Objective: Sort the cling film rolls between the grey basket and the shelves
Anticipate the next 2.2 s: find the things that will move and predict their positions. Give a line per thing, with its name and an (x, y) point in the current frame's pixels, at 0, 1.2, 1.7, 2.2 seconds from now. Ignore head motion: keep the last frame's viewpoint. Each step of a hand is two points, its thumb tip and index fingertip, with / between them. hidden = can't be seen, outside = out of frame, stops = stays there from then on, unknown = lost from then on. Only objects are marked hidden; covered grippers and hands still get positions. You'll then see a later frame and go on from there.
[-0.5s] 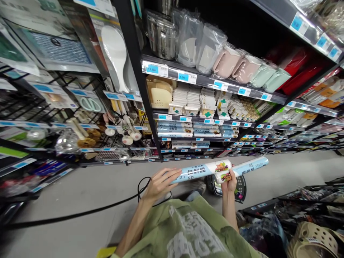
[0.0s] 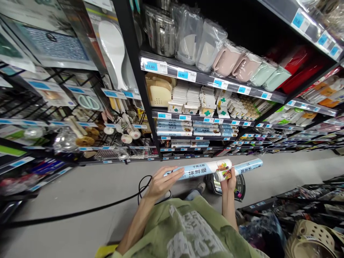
light blue cling film roll: (198, 170) (201, 163) (214, 159) (227, 152)
light blue cling film roll: hidden (243, 171) (252, 169) (267, 163)
left hand: (176, 175)/(184, 172) (181, 165)/(175, 155) (199, 154)/(195, 152) (216, 142)/(211, 142)

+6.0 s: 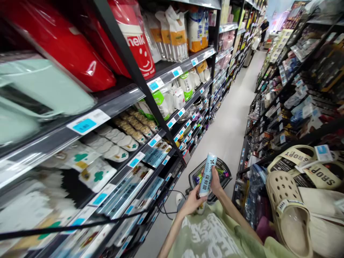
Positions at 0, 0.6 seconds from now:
light blue cling film roll: (207, 177) (182, 173)
left hand: (206, 197)/(204, 186) (186, 174)/(184, 173)
right hand: (213, 164)/(205, 168) (203, 177)/(201, 174)

